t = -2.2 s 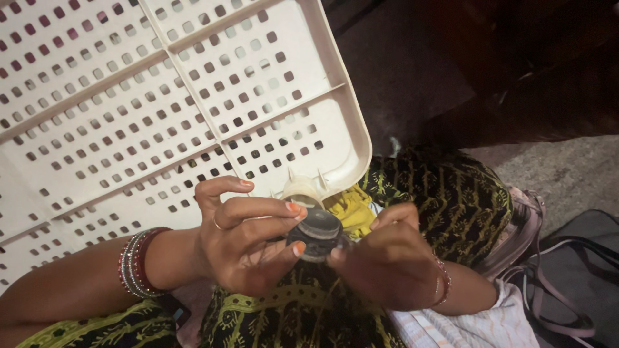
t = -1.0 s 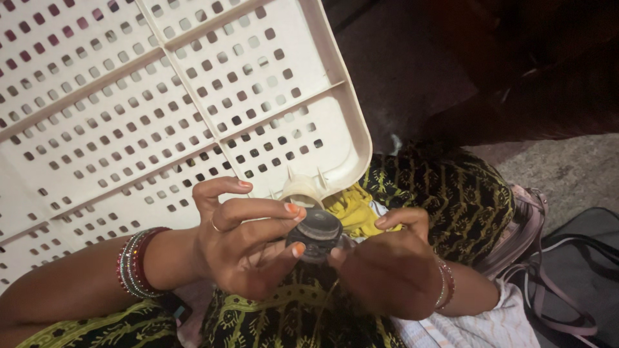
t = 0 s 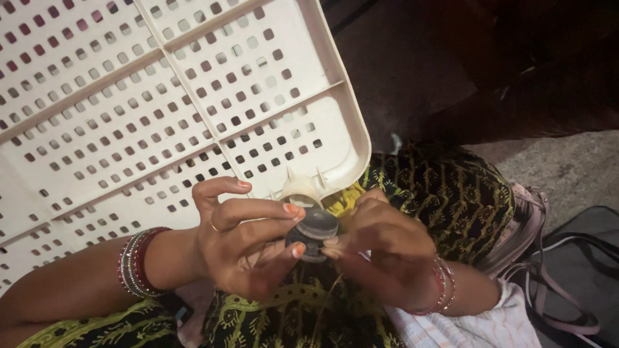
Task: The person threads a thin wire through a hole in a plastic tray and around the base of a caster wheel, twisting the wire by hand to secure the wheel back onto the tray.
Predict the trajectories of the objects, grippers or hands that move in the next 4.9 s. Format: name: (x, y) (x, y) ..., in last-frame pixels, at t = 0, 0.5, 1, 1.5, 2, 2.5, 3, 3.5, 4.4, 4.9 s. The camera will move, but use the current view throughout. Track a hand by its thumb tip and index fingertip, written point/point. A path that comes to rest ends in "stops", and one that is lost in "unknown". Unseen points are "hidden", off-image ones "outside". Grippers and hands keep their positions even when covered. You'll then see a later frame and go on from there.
grey caster wheel: (314, 234) (316, 232) (315, 232) (316, 232) (318, 234) (318, 236) (317, 235) (319, 240) (313, 252) (313, 261)
thin metal wire: (346, 241) (348, 237) (350, 234) (349, 234) (351, 230) (349, 228) (340, 254) (354, 258) (386, 276) (392, 272)
left hand: (303, 239)/(287, 254) (307, 241)/(301, 252) (307, 236)/(303, 249) (308, 239)/(301, 252) (309, 241)/(305, 249) (311, 249)/(286, 243) (316, 285)/(299, 240) (334, 277)/(295, 229) (264, 285)/(292, 236) (285, 260)/(280, 239)
right hand: (331, 249)/(345, 251) (334, 256)/(353, 252) (351, 236)/(340, 246) (344, 245)/(339, 248) (343, 236)/(331, 249) (333, 248)/(328, 256) (347, 255)/(357, 262) (358, 268)/(365, 268) (402, 278)/(418, 286) (410, 283)/(432, 288)

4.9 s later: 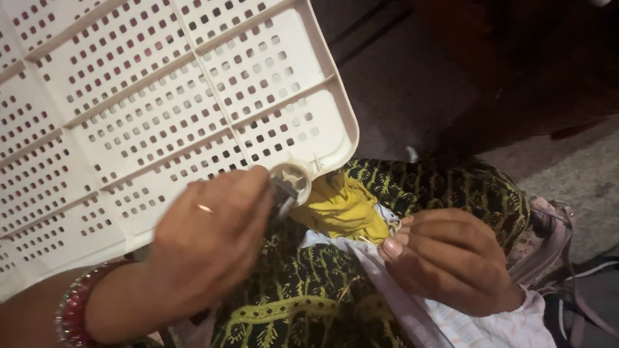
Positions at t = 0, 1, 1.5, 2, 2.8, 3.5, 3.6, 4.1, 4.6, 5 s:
grey caster wheel: (281, 198) (270, 188) (271, 187) (272, 192) (275, 190) (278, 192) (278, 192) (278, 192) (285, 187) (288, 194)
thin metal wire: (369, 240) (278, 173) (273, 171) hidden hidden hidden hidden hidden hidden hidden
left hand: (263, 204)/(259, 183) (254, 205)/(242, 193) (261, 201)/(250, 189) (265, 205)/(252, 194) (252, 227)/(267, 197) (220, 216)/(229, 212) (196, 236)/(203, 234) (258, 208)/(250, 185) (268, 213)/(260, 197) (274, 219)/(264, 197)
right hand: (388, 253)/(405, 253) (290, 193)/(283, 174) (287, 190)/(275, 177) (293, 191)/(275, 177) (301, 205)/(287, 191) (344, 188)/(342, 177) (346, 185)/(344, 174) (296, 224)/(277, 203) (288, 207)/(280, 193) (296, 203)/(298, 188)

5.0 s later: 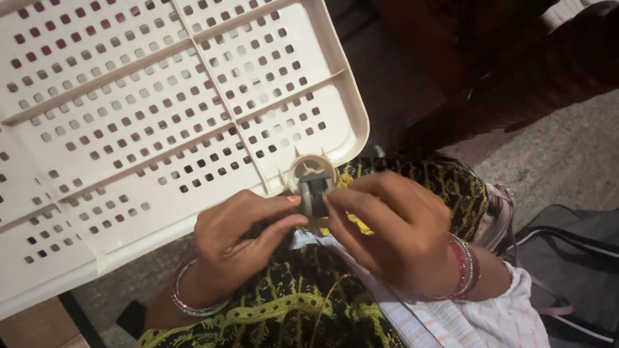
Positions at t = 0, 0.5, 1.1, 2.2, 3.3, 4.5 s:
grey caster wheel: (316, 197) (318, 197) (316, 206) (315, 215) (318, 216) (338, 193)
thin metal wire: hidden hidden hidden (349, 211) (353, 213) (334, 221)
left hand: (299, 224)/(292, 202) (306, 226)/(307, 198) (303, 229)/(302, 211) (306, 243)/(305, 226) (310, 242)/(308, 227) (311, 215)/(331, 203)
right hand: (330, 205)/(337, 189) (325, 217)/(330, 201) (339, 238)/(339, 217) (343, 235)/(341, 217) (345, 228)/(340, 219) (340, 233)/(345, 217)

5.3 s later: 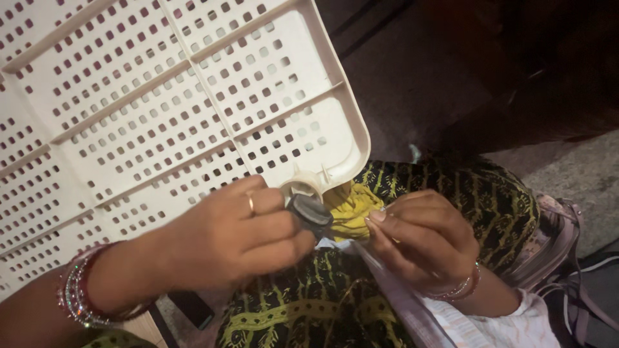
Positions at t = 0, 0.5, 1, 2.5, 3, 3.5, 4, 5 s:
grey caster wheel: (309, 215) (301, 217) (301, 217) (284, 210) (290, 213) (276, 208) (277, 210) (282, 219)
left hand: (292, 247)/(301, 238) (211, 260)/(228, 270) (274, 237)/(271, 236) (313, 234)/(283, 184) (317, 228)/(282, 190) (312, 232)/(231, 197) (313, 234)/(240, 199) (283, 250)/(247, 225)
right hand: (368, 234)/(377, 226) (372, 221)/(380, 216) (364, 215)/(370, 208) (323, 200)/(318, 179) (325, 242)/(314, 225) (304, 246)/(290, 228) (296, 241)/(298, 236) (309, 244)/(301, 224)

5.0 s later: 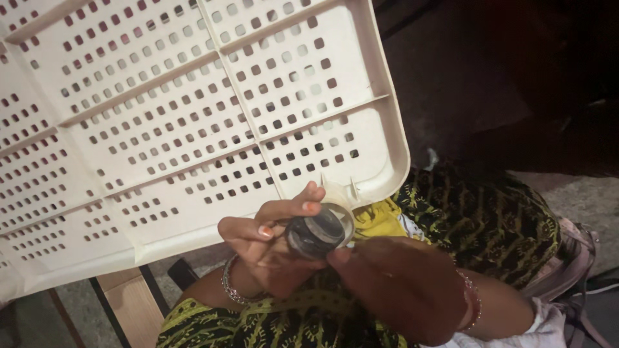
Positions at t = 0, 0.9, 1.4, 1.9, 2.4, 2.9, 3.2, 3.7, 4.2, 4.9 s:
left hand: (312, 264)/(277, 238) (330, 259)/(280, 235) (316, 258)/(285, 236) (311, 249)/(291, 250) (310, 250)/(301, 258) (314, 248)/(300, 260) (299, 268)/(298, 263) (307, 255)/(294, 263) (306, 258)/(295, 262) (308, 251)/(290, 248)
right hand: (350, 272)/(345, 253) (343, 276)/(332, 267) (331, 257)/(336, 253) (341, 270)/(340, 262) (340, 260)/(340, 256) (341, 254)/(346, 250) (340, 270)/(336, 258) (330, 264)/(338, 254) (339, 260)/(343, 249) (351, 279)/(337, 251)

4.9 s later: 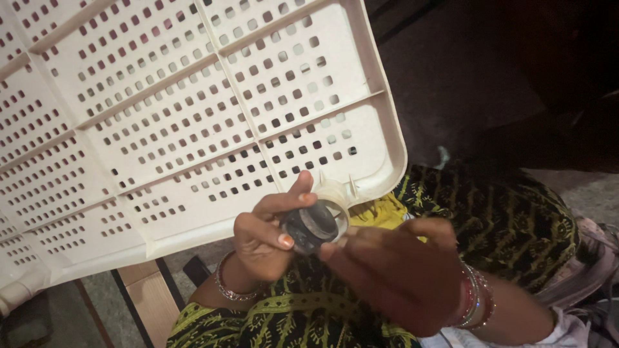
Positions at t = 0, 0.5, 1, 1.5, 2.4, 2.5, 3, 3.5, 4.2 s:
grey caster wheel: (310, 227) (316, 230) (314, 229) (316, 228) (316, 227) (323, 231) (338, 252) (334, 245) (345, 247)
thin metal wire: hidden hidden (349, 245) (347, 247) (348, 255) (348, 256) (348, 262) (411, 279) (435, 262)
left hand: (308, 247)/(290, 243) (311, 239)/(290, 232) (306, 256)/(287, 235) (312, 247)/(290, 232) (319, 254)/(299, 217) (312, 259)/(303, 227) (324, 262)/(305, 240) (306, 255)/(293, 236) (271, 247)/(276, 245)
right hand: (346, 275)/(332, 246) (333, 266)/(326, 256) (327, 266)/(325, 253) (335, 274)/(331, 256) (333, 252)/(329, 236) (337, 253)/(335, 238) (355, 278)/(369, 276) (414, 285)/(435, 297) (427, 258)/(460, 277)

